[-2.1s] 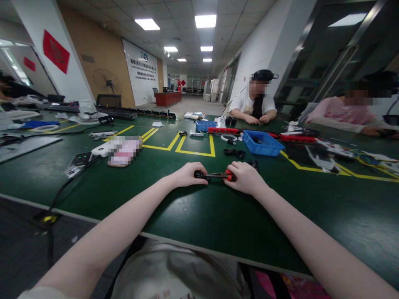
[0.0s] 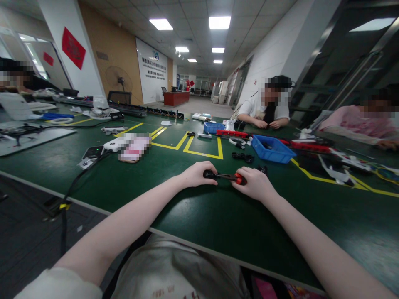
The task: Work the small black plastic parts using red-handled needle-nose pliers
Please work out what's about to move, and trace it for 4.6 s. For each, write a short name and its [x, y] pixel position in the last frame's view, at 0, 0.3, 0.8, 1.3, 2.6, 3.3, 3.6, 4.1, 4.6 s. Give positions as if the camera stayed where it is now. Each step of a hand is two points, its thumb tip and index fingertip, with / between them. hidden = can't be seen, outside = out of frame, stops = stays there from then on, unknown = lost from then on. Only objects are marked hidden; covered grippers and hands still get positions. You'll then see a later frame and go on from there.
small black plastic part: [209, 174] [209, 173] [209, 175] [208, 176] [209, 176] [209, 177] [210, 178] [214, 178] [216, 180]
left hand: [218, 184]/[216, 176] [219, 182]/[216, 176] [217, 185]/[216, 178] [217, 185]/[216, 178] [205, 177]/[215, 181] [213, 184]/[216, 182] [215, 184]/[216, 182] [217, 188]/[217, 181] [217, 187]/[217, 182]

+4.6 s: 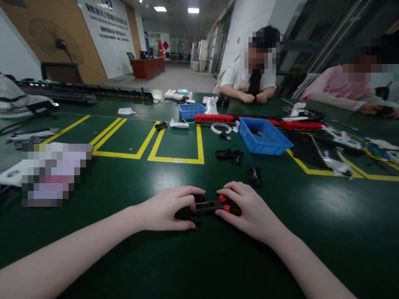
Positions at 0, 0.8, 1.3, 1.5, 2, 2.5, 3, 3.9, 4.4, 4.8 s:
red-handled needle-nose pliers: [222, 204] [223, 199] [222, 198] [223, 198] [222, 199] [221, 200] [219, 201] [218, 196] [218, 199] [219, 200]
small black plastic part: [190, 211] [186, 199] [183, 188] stops
left hand: [191, 225]/[191, 216] [190, 208]/[189, 199] [187, 193]/[188, 187] [187, 194]/[189, 188] [186, 194]/[190, 188] [186, 194]/[189, 189] [184, 193]/[187, 187] [188, 197]/[193, 175] stops
right hand: [219, 211]/[217, 194] [235, 217]/[231, 186] [233, 214]/[230, 188] [231, 212]/[231, 190] unknown

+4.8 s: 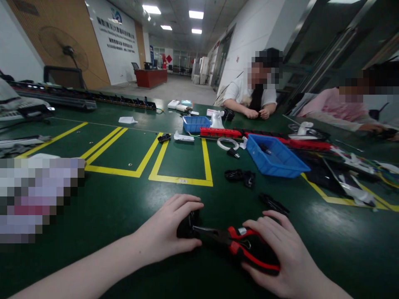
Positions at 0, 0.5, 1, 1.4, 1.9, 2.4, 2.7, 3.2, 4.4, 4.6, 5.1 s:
small black plastic part: [188, 226] [190, 227] [189, 235] [184, 236] [187, 237] [188, 242] [190, 242] [185, 241] [185, 234] [186, 233] [187, 231]
left hand: [196, 239]/[205, 206] [201, 245]/[205, 208] [205, 264]/[200, 223] [204, 255]/[185, 237] [190, 239]/[188, 234] [189, 241]/[188, 235] [195, 246]/[188, 235] [193, 255]/[191, 238] [200, 244]/[185, 238] [199, 248]/[188, 233] [200, 249]/[192, 230]
right hand: [247, 256]/[245, 224] [251, 257]/[245, 224] [254, 264]/[244, 228] [253, 261]/[245, 227] [251, 259]/[243, 225] [250, 260]/[242, 227] [248, 260]/[239, 227] [250, 259]/[243, 226] [248, 252]/[242, 221] stops

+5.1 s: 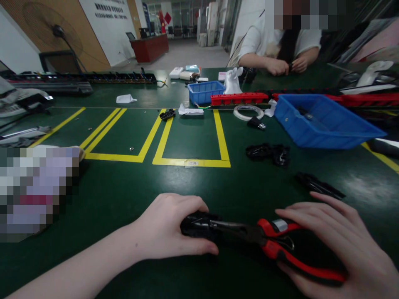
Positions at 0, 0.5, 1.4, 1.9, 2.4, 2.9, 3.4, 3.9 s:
red-handled needle-nose pliers: [269, 239] [267, 242] [264, 238] [263, 238] [262, 236] [262, 236] stops
left hand: [217, 250]/[206, 224] [218, 255]/[206, 225] [215, 234]/[217, 203] unknown
right hand: [287, 252]/[277, 212] [285, 255]/[275, 217] [283, 255]/[277, 219] [282, 254]/[276, 216] [281, 252]/[274, 214] [282, 252]/[275, 214] [281, 255]/[275, 215] [277, 250]/[271, 211]

